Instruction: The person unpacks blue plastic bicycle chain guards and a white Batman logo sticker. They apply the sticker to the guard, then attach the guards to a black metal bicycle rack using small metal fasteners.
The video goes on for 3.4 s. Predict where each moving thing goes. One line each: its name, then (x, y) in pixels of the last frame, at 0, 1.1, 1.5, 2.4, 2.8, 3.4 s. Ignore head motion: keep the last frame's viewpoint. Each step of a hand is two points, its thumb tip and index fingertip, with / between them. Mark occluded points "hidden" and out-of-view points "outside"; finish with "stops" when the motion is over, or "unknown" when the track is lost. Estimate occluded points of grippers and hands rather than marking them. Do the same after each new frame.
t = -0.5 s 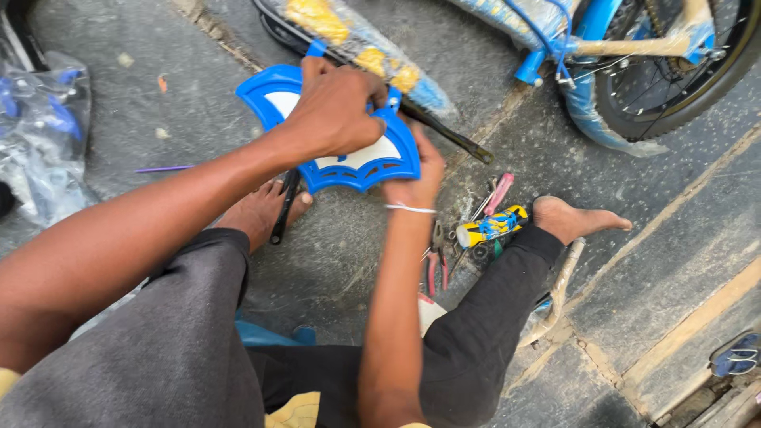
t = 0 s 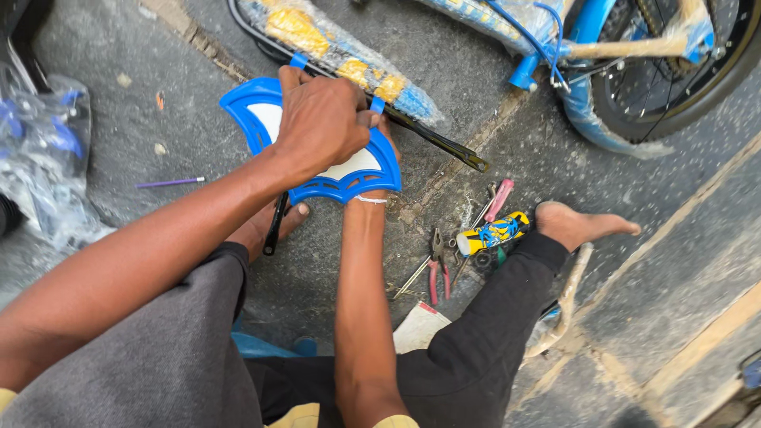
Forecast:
blue plastic guard with Batman sticker: (312, 143) (317, 143) (314, 146) (346, 166) (336, 166) (345, 166)
left hand: (375, 119)/(351, 123) (379, 117)/(365, 111) (373, 114)/(371, 127) (392, 126)/(379, 133) (383, 130)/(375, 138) (385, 130)/(376, 140)
right hand: (363, 119)/(355, 107) (386, 131)/(371, 110) (382, 137)/(366, 111) (406, 261)/(410, 257) (389, 152)/(383, 146) (376, 140)/(369, 138)

